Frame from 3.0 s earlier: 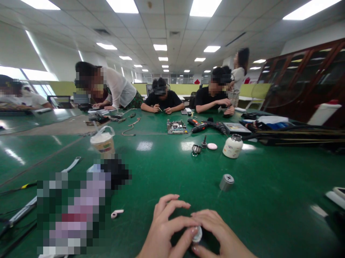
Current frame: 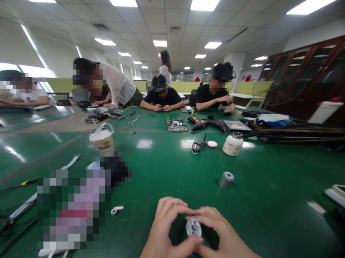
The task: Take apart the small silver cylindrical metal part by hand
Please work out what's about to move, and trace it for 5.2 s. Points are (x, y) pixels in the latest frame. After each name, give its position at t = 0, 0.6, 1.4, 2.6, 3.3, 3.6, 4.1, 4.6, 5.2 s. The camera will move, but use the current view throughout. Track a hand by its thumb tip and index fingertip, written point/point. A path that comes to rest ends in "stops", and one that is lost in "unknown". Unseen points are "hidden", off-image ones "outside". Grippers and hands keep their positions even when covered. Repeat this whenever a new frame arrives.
left hand: (194, 238)/(192, 219) (194, 238)/(192, 224) (195, 239)/(194, 212) (188, 216)/(192, 213) (200, 249)/(193, 214) (197, 248)/(195, 222) (198, 248)/(194, 224) (196, 244)/(192, 225) (198, 250)/(192, 226)
right hand: (195, 246)/(187, 225) (194, 246)/(187, 225) (195, 245)/(187, 225) (193, 250)/(187, 223) (207, 244)/(195, 215) (208, 242)/(193, 226) (207, 240)/(195, 227) (198, 234)/(188, 233) (204, 201)/(200, 197)

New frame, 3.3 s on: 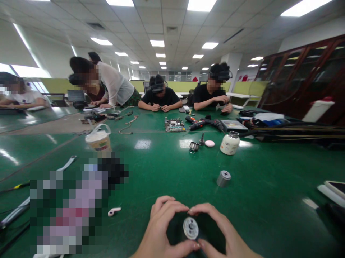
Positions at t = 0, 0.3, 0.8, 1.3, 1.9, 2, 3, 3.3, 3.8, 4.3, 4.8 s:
left hand: (197, 248)/(191, 212) (195, 246)/(192, 221) (195, 246)/(192, 222) (193, 243)/(190, 224) (196, 249)/(190, 225) (196, 249)/(189, 225) (195, 242)/(191, 224) (192, 241)/(189, 224) (195, 246)/(190, 226) (196, 251)/(191, 221) (195, 250)/(191, 221)
right hand: (204, 242)/(192, 214) (205, 241)/(190, 225) (204, 238)/(192, 225) (195, 232)/(185, 232) (201, 199)/(198, 196) (201, 202)/(197, 198) (194, 226)/(193, 220) (197, 232)/(190, 214) (199, 202)/(199, 198) (195, 210)/(195, 208) (191, 228)/(190, 226)

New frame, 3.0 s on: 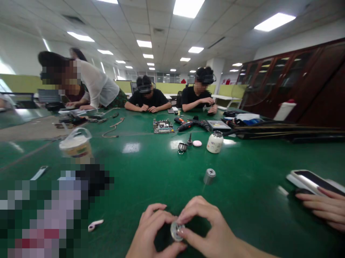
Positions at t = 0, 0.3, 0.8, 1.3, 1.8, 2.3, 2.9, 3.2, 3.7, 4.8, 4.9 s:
left hand: (183, 244)/(179, 226) (180, 243)/(177, 226) (183, 248)/(178, 228) (184, 253)/(179, 223) (184, 251)/(179, 223) (185, 252)/(180, 223) (185, 253)/(179, 223) (185, 250)/(179, 222) (186, 252)/(180, 223) (179, 239)/(179, 215) (176, 230)/(180, 219)
right hand: (181, 228)/(180, 222) (184, 233)/(176, 216) (186, 203)/(186, 198) (182, 211)/(183, 209) (178, 230)/(177, 228) (186, 221)/(185, 232) (181, 211)/(178, 213) (185, 211)/(182, 205) (175, 229)/(171, 229) (189, 208)/(182, 213) (187, 214)/(180, 212)

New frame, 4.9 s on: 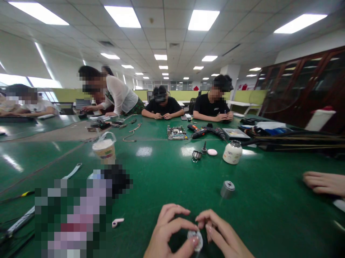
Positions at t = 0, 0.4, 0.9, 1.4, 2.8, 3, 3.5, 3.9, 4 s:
gray metal cylinder with center hole: (227, 189) (227, 189) (227, 189) (227, 189) (218, 170) stops
left hand: (193, 242)/(197, 231) (181, 216)/(183, 213) (195, 236)/(197, 231) (194, 241)/(198, 236) (195, 239)/(201, 238) (195, 239)/(202, 237) (191, 231)/(195, 227) (176, 220)/(183, 205) (177, 220)/(184, 208)
right hand: (204, 226)/(196, 223) outside/(187, 238) outside/(189, 242) (196, 257)/(193, 245) (213, 194)/(213, 181) (213, 202)/(207, 193) outside/(182, 232) outside/(180, 232) outside/(180, 232)

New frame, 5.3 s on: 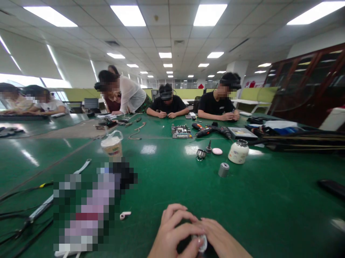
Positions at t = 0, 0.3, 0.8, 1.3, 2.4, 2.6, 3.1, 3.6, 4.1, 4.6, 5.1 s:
left hand: (199, 240)/(207, 233) (202, 245)/(191, 236) (200, 245)/(201, 237) (184, 215)/(185, 212) (196, 239)/(203, 234) (199, 241)/(203, 216) (198, 241)/(194, 215) (198, 243)/(199, 222) (179, 211)/(182, 198) (196, 236)/(201, 214) (201, 237)/(195, 201)
right hand: (201, 257)/(191, 235) outside/(189, 232) (198, 248)/(189, 231) (197, 251)/(186, 229) (202, 255)/(187, 232) (200, 257)/(187, 232) (199, 256)/(188, 233) (200, 252)/(189, 232) outside/(187, 228) (198, 249)/(187, 229) (197, 251)/(186, 229)

